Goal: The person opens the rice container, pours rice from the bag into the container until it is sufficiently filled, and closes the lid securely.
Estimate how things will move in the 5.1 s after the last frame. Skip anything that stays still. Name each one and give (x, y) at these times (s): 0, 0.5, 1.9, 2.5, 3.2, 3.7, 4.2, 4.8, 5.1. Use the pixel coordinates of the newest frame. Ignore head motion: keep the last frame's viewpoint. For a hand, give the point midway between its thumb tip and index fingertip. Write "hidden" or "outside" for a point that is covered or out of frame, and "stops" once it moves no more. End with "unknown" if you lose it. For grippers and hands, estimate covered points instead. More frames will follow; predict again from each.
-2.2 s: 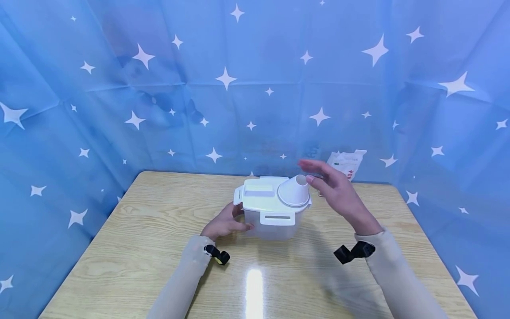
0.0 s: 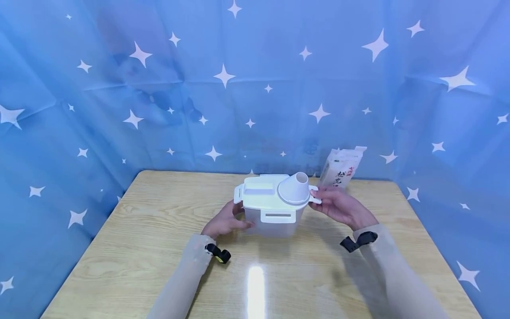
white container lid with measuring cup: (274, 193) (274, 193) (274, 194) (274, 194) (273, 195) (274, 195) (274, 193) (282, 185) (295, 181)
right hand: (317, 193) (317, 193) (301, 176) (282, 183) (268, 190) (268, 188) (269, 185) (280, 176) (294, 171)

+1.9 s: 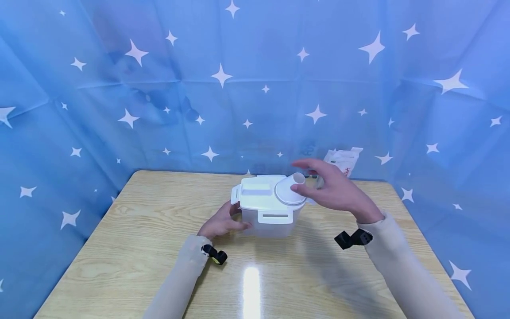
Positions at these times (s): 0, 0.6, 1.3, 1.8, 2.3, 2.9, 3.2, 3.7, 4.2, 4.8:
white container lid with measuring cup: (271, 194) (271, 194) (271, 196) (271, 196) (271, 194) (279, 185) (292, 182) (315, 181) (331, 187) (348, 205)
right hand: (298, 177) (279, 184) (265, 190) (265, 188) (267, 186) (277, 177) (291, 171) (315, 169) (331, 174) (345, 193)

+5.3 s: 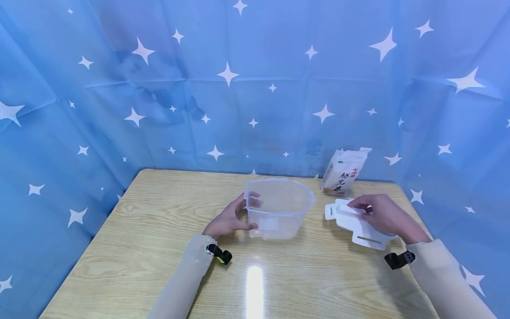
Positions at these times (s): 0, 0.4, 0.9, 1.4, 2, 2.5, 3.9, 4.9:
white container lid with measuring cup: (366, 222) (372, 234) stops
right hand: (361, 212) (368, 225) (368, 229) (363, 230) (363, 207) (363, 182) (348, 176) (340, 182)

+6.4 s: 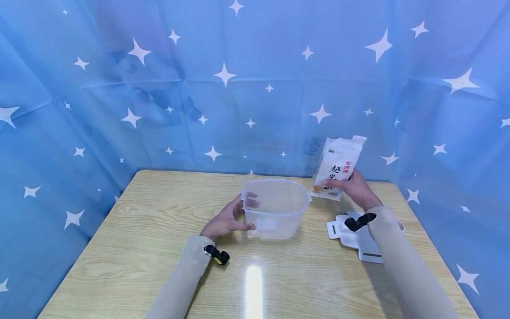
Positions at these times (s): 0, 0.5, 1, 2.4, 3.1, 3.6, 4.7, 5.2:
white printed rice bag: (336, 168) (337, 170) (343, 174) (342, 185) (332, 194) (324, 199) (330, 200) (336, 203)
left hand: (262, 212) (262, 213) (261, 210) (251, 184) (298, 194) (320, 206) (335, 206) (340, 208)
right hand: (334, 176) (331, 178) (337, 182) (342, 202) (334, 210) (328, 215) (339, 206) (350, 198)

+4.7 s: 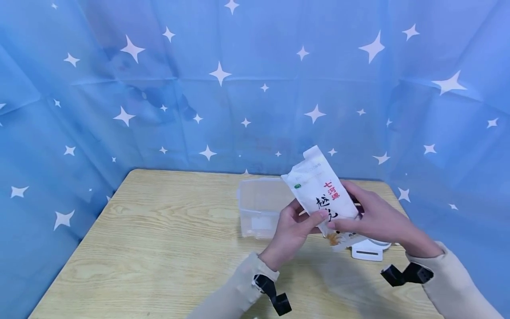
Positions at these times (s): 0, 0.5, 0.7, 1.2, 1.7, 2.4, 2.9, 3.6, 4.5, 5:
white printed rice bag: (324, 198) (330, 201) (335, 203) (340, 203) (340, 202) (342, 204) (339, 201) stops
left hand: (330, 205) (334, 206) (339, 207) (345, 205) (345, 203) (346, 205) (345, 203) (344, 202) (340, 199) (339, 200)
right hand: (334, 204) (344, 197) (350, 195) (355, 198) (351, 195) (348, 198) (344, 197) (341, 197) stops

